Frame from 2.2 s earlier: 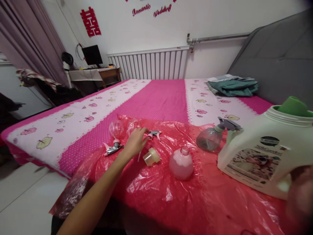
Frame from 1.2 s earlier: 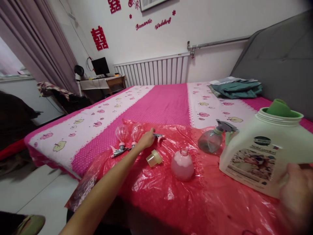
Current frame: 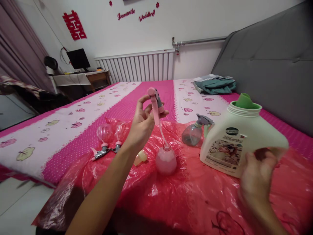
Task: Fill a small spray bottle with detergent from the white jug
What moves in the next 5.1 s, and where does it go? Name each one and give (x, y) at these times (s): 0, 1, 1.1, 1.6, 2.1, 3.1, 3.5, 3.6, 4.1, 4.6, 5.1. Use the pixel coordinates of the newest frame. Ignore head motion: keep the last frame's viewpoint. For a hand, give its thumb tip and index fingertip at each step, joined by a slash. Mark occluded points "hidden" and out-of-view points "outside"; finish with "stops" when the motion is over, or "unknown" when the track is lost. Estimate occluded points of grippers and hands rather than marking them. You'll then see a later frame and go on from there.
pink and grey spray trigger head: (156, 102) (164, 140) (163, 140) (163, 141) (163, 142) (164, 144) (164, 144) (164, 143) (165, 142) (167, 139) (173, 137)
left hand: (161, 110)/(153, 98) (167, 145)/(163, 135) (168, 147)/(163, 136) (171, 148)/(170, 144) (169, 148)/(171, 147) (166, 153)/(169, 147) (165, 155)/(168, 143) (165, 156)/(166, 140) (169, 169)/(159, 141) (168, 164)/(153, 138) (168, 163)/(155, 139)
right hand: (246, 151)/(255, 147) (290, 151)/(310, 139) (291, 151)/(309, 137) unknown

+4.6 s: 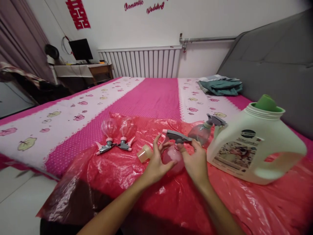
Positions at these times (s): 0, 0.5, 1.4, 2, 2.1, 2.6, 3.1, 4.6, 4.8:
pink and grey spray trigger head: (177, 137) (183, 135) (181, 136) (180, 138) (180, 138) (175, 137) (178, 139) (178, 134) (180, 137)
left hand: (177, 162)/(162, 135) (177, 162)/(163, 136) (176, 162)/(168, 141) (176, 149)/(178, 143) (177, 149)/(179, 143) (178, 147)/(178, 141) (178, 148)/(178, 142) (183, 144)/(182, 141) (183, 146)/(183, 142)
right hand: (179, 142)/(180, 141) (179, 142)/(181, 139) (171, 142)/(181, 144) (174, 140)/(182, 146) (173, 140)/(182, 146) (174, 151)/(180, 143) (178, 146)/(176, 140) (174, 156)/(177, 145) (174, 156)/(178, 145)

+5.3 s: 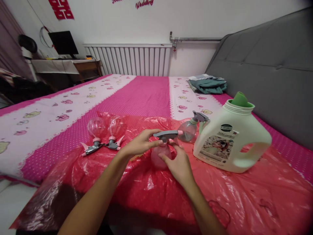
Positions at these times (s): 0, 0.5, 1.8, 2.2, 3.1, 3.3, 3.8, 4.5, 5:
left hand: (167, 143)/(169, 139) (164, 143)/(169, 140) (165, 149)/(167, 136) (164, 149)/(165, 140) (164, 145)/(168, 138) (166, 146)/(169, 138) (164, 147)/(170, 140) (164, 150)/(158, 136) (156, 147)/(158, 144)
right hand: (160, 153)/(165, 142) (168, 147)/(173, 138) (164, 140)/(168, 143) (163, 141)/(166, 142) (158, 145)/(166, 142) (167, 156)/(167, 139) (162, 142)/(160, 137) (162, 142)/(168, 141) (163, 142)/(171, 144)

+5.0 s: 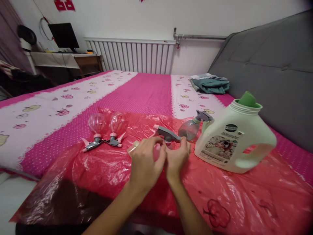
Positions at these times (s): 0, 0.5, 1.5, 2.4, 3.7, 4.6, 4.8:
left hand: (159, 145)/(161, 141) (170, 140)/(169, 139) (167, 144)/(172, 144) (164, 143)/(170, 139) (168, 144)/(173, 142) (159, 149)/(155, 126) (153, 141)/(147, 134)
right hand: (165, 139)/(174, 142) (169, 141)/(174, 140) (161, 145)/(168, 141) (163, 138)/(166, 131) (166, 143)/(161, 135) (162, 143)/(168, 142) (162, 142)/(169, 142)

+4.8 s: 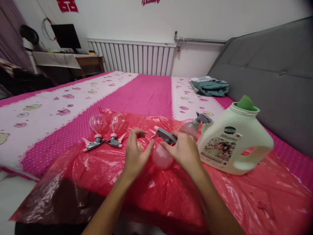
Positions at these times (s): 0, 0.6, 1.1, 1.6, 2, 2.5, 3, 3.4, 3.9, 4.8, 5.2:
pink and grey spray trigger head: (165, 135) (166, 134) (168, 135) (170, 135) (168, 135) (167, 135) (167, 136) (166, 135) (167, 134) (170, 135) (175, 111)
round pink spray bottle body: (163, 157) (162, 154) (163, 151) (164, 151) (163, 151) (164, 151) (164, 152) (165, 151) (165, 150) (163, 157) (166, 142)
left hand: (154, 142)/(148, 134) (168, 157)/(162, 136) (169, 157)/(160, 133) (170, 156)/(162, 129) (170, 157)/(159, 129) (169, 155)/(157, 130) (170, 157)/(157, 131) (172, 158)/(156, 130) (173, 158)/(157, 129) (136, 155)/(137, 144) (131, 158)/(135, 147)
right hand: (162, 142)/(169, 142) (164, 140)/(172, 141) (161, 142)/(172, 144) (166, 146)/(165, 140) (161, 142)/(170, 143) (164, 142)/(165, 139) (163, 147)/(166, 132) (156, 142)/(156, 133) (159, 132)/(160, 133) (160, 136)/(164, 130) (159, 114)/(171, 109)

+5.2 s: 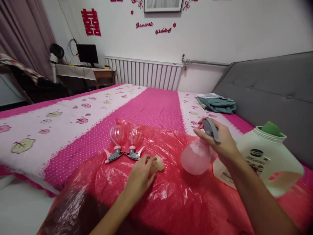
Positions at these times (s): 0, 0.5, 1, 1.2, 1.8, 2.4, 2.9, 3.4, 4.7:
pink and grey spray trigger head: (210, 130) (174, 115) (156, 120) (158, 120) (157, 117) stops
round pink spray bottle body: (196, 158) (166, 136) (153, 138) (154, 139) (155, 134) stops
white detergent jug with green spout: (258, 163) (258, 163) (258, 163) (258, 163) (258, 163) (258, 163) (262, 163) (276, 164) (287, 168)
grey-green translucent spray bottle: (214, 154) (214, 154) (214, 154) (214, 154) (214, 154) (214, 154) (214, 154) (214, 154) (214, 134)
left hand: (153, 172)/(157, 161) (146, 171)/(151, 155) (148, 171)/(151, 156) (149, 170)/(151, 156) (149, 162)/(148, 152) (145, 157)/(149, 150) (179, 136)/(182, 135) (189, 144)/(187, 140) (217, 129)/(215, 126)
right hand: (191, 131)/(198, 126) (163, 113)/(170, 113) (149, 124)/(155, 118) (149, 128)/(158, 116) (292, 167)/(303, 156) (282, 184)/(302, 171) (278, 173)/(278, 166) (294, 176)/(293, 169) (306, 181)/(303, 170)

